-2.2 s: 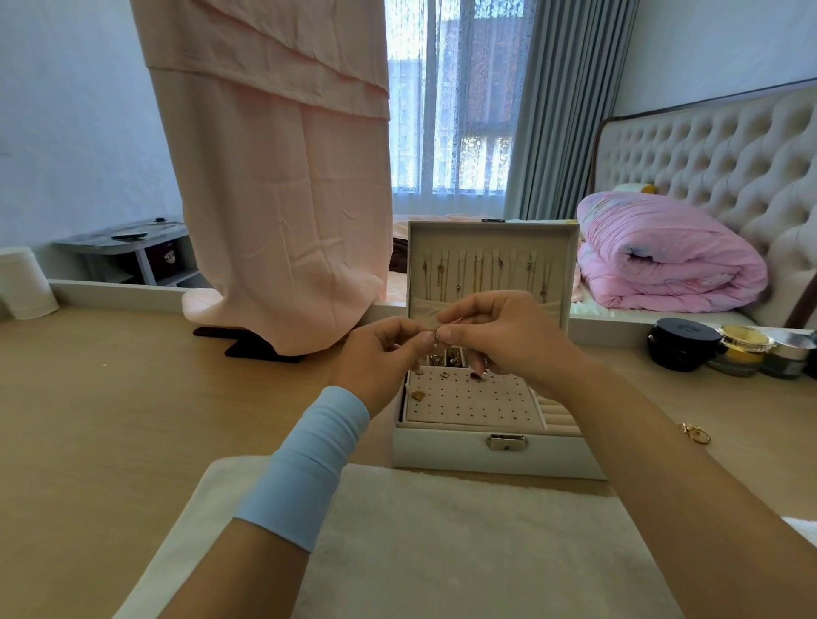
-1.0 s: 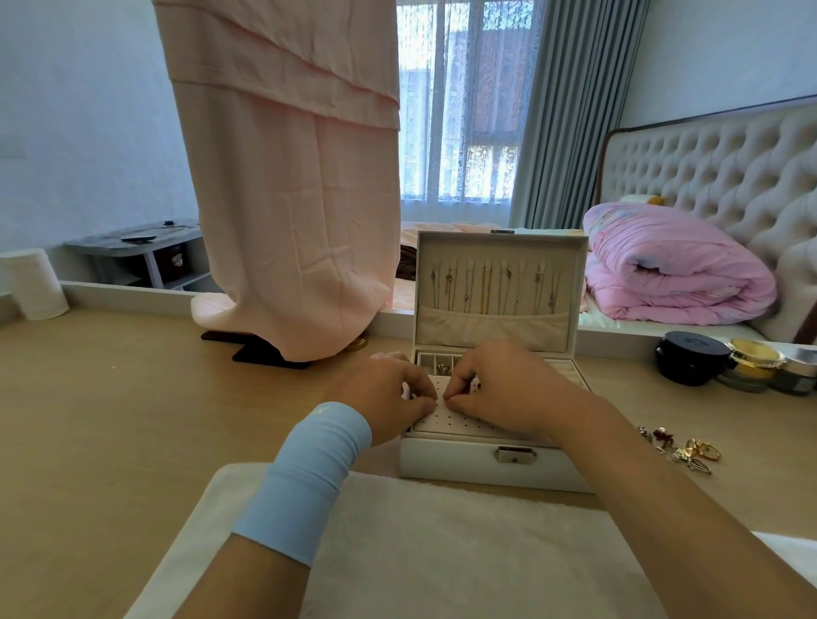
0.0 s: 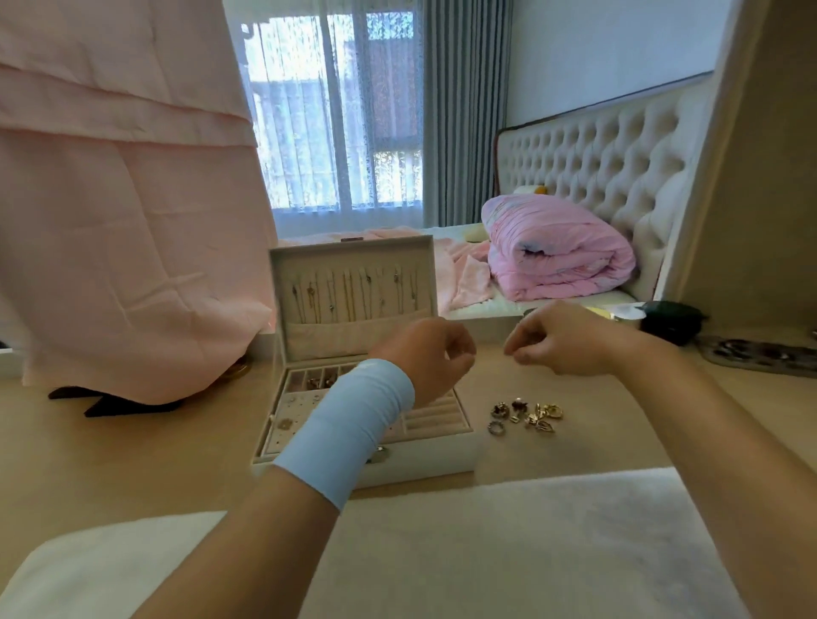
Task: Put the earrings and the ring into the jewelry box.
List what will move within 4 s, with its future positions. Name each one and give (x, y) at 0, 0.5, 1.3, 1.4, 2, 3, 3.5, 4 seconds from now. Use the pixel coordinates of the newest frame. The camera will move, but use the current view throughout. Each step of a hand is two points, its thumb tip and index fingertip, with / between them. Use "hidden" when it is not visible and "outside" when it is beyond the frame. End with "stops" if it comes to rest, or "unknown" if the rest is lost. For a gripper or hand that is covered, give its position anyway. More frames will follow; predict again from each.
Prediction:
gold ring: (551, 411) (544, 409) (517, 373) (514, 373) (424, 357) (370, 422) stops
yellow gold ring: (535, 420) (535, 420) (537, 422) (535, 417) (475, 377) (414, 360) (427, 383) (429, 389)
left hand: (469, 352)/(476, 352) (536, 399)/(540, 396) (515, 365)/(518, 364) (514, 366)/(518, 364) (426, 351)/(431, 348) (422, 363)/(418, 353) (424, 382)/(423, 377) (423, 385)/(426, 389)
right hand: (514, 357)/(502, 356) (552, 413)/(542, 403) (533, 414)/(550, 413) (535, 409)/(545, 409) (475, 367)/(481, 377) (414, 363)/(412, 355) (424, 384)/(421, 378) (430, 387)/(424, 386)

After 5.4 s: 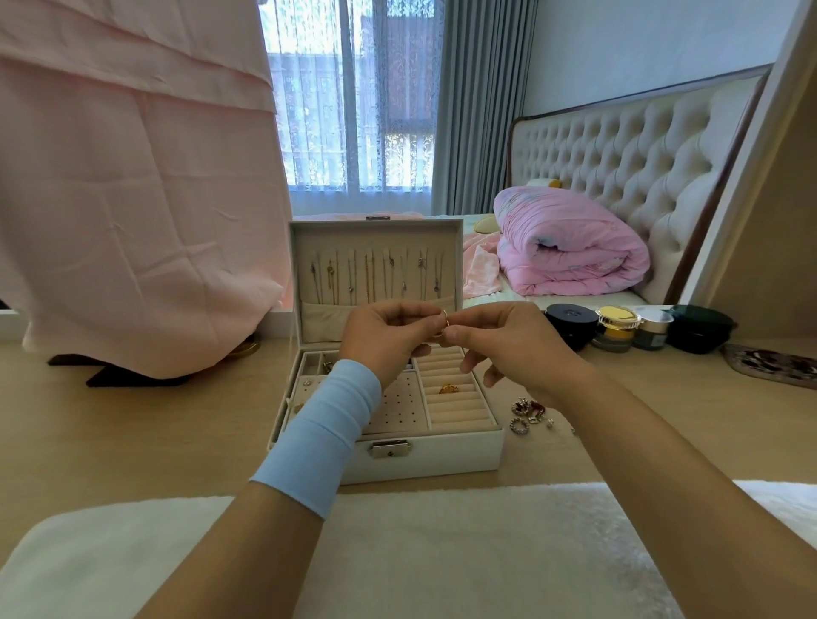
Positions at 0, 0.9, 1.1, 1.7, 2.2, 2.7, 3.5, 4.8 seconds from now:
gold ring: (444, 319) (442, 371) (446, 373) hidden hidden (443, 370) stops
thin silver ring: (584, 429) (584, 429) (584, 429) (584, 429) (547, 378) (483, 332) (455, 353) hidden
left hand: (441, 323)/(440, 313) (436, 366)/(442, 365) (434, 365)/(442, 365) (520, 358)/(529, 365) (553, 389)/(551, 375) (479, 336)/(479, 324) (452, 354)/(451, 351) (465, 386)/(466, 387)
right hand: (445, 334)/(441, 325) (452, 365)/(436, 366) (460, 364)/(439, 371) (564, 416)/(560, 404) (548, 387)/(549, 385) (483, 333)/(479, 333) (451, 377)/(456, 375) (514, 434)/(517, 423)

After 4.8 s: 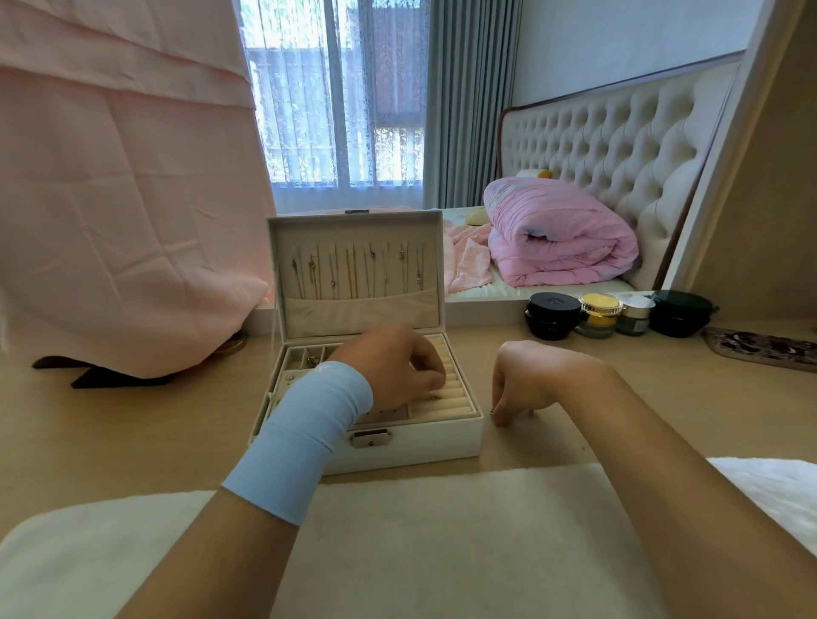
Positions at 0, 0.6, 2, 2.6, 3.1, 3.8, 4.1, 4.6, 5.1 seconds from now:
ornate silver ring: (499, 420) (439, 361) (437, 399) (440, 406) stops
jeweled ring: (504, 397) (504, 397) (504, 397) (504, 397) (492, 398) (433, 345) (427, 374) (427, 381) (428, 386)
left hand: (444, 375)/(446, 376) (440, 367)/(434, 357) (431, 392)/(432, 392) (444, 399)/(441, 394) (440, 403)/(443, 398) (435, 342)/(432, 330) (426, 373)/(427, 371) (423, 381)/(427, 370) (428, 386)/(423, 377)
right hand: (496, 422)/(499, 411) (443, 353)/(445, 361) (441, 397)/(442, 392) (492, 382)/(479, 373) (487, 391)/(485, 393) (431, 338)/(432, 343) (429, 369)/(425, 369) (427, 382)/(427, 378) (430, 389)/(429, 384)

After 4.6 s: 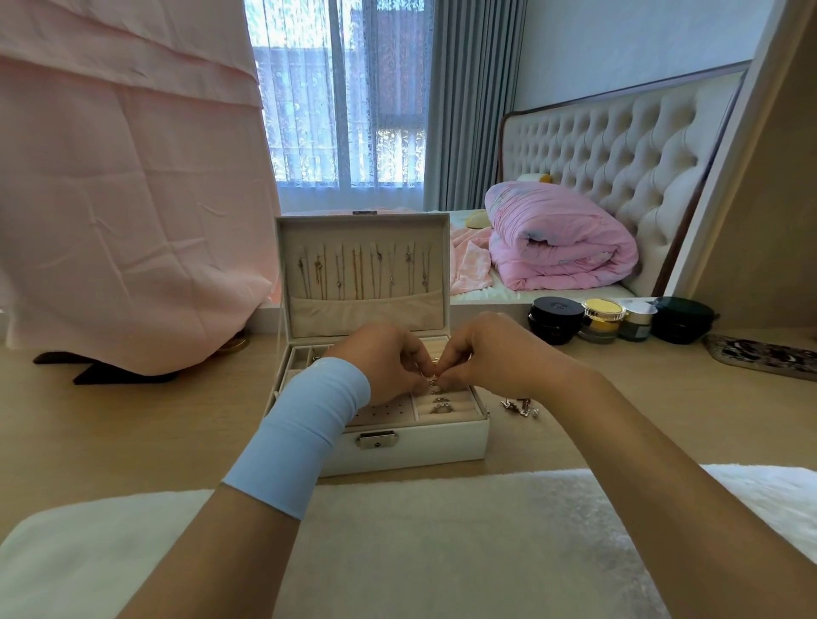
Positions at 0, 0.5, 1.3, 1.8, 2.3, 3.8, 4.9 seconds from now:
small dark red stud earring: hidden hidden hidden (449, 334) (434, 343) (388, 348) (330, 311)
silver stud earring: hidden hidden hidden hidden (505, 399) (402, 402) (402, 402)
left hand: (429, 382)/(433, 372) (434, 388)/(429, 379) (435, 382)/(440, 380) (458, 346)/(457, 323) (433, 345)/(435, 345) (380, 345)/(384, 341) (324, 311)/(331, 314)
right hand: (433, 384)/(434, 380) (436, 391)/(436, 386) (487, 409)/(480, 409) (454, 333)/(453, 339) (496, 392)/(498, 386) (396, 379)/(388, 365) (329, 319)/(320, 301)

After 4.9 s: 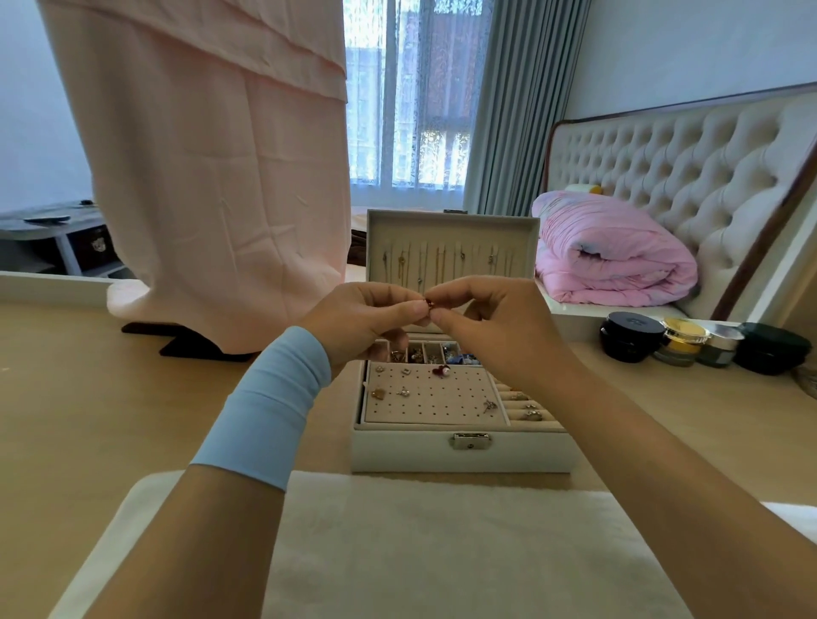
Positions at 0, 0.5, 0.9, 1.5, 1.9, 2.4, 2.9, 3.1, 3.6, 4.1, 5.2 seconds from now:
small dark red stud earring: (429, 308) (431, 359) (424, 388) (431, 393) stops
silver stud earring: (489, 406) (489, 406) (489, 406) (489, 406) (487, 408) (464, 381) (455, 385) (456, 384) (438, 378) (411, 392) (416, 409)
left hand: (427, 307)/(430, 310) (427, 347)/(430, 357) (417, 387)/(423, 383) (426, 376)/(437, 372) (434, 387)/(446, 384) (435, 393)/(430, 389) (439, 388)/(446, 384) (428, 353)/(436, 356) (413, 388)/(421, 383) (410, 390)/(417, 382) (407, 390)/(416, 386)
right hand: (432, 315)/(425, 297) (433, 364)/(434, 362) (424, 374)/(427, 373) (454, 354)/(446, 360) (489, 410)/(473, 403) (462, 382)/(459, 377) (454, 385)/(452, 384) (454, 385)/(452, 386) (439, 375)/(435, 376) (417, 393)/(406, 392) (413, 400)/(409, 398)

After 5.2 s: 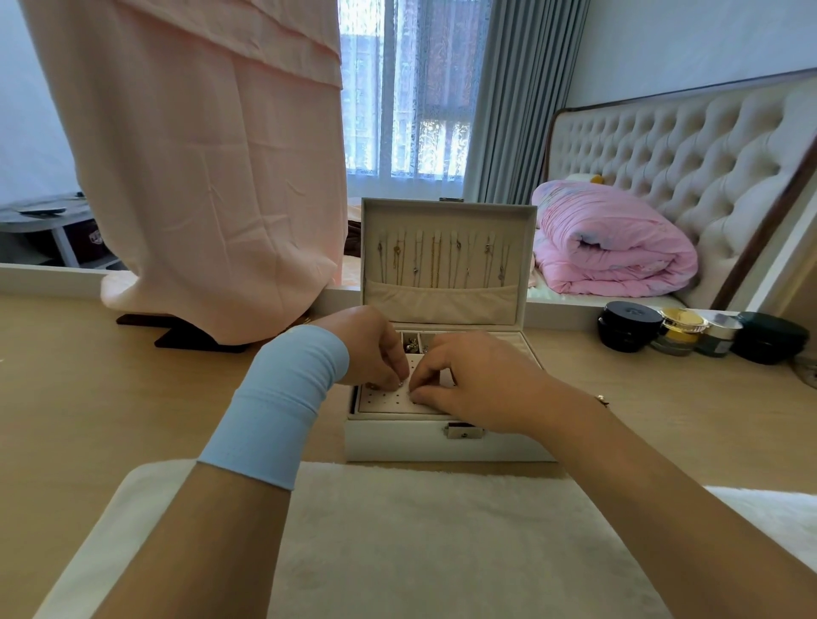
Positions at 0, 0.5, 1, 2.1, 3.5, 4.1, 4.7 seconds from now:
red and pearl earring: (597, 403) (597, 403) (597, 403) (541, 327) (406, 302) (393, 310) (440, 304)
gold stud earring: hidden hidden hidden (599, 417) (399, 372) (381, 390) (387, 395)
left hand: (403, 380)/(412, 376) (445, 334)/(454, 337) (594, 363)/(601, 371) (551, 331)/(560, 322) (407, 313)/(416, 306) (393, 315)/(393, 308) (435, 307)/(433, 302)
right hand: (408, 389)/(404, 388) (504, 338)/(498, 342) (618, 400)/(584, 391) (590, 412)/(590, 407) (396, 367)/(392, 364) (377, 380)/(380, 383) (436, 309)/(433, 291)

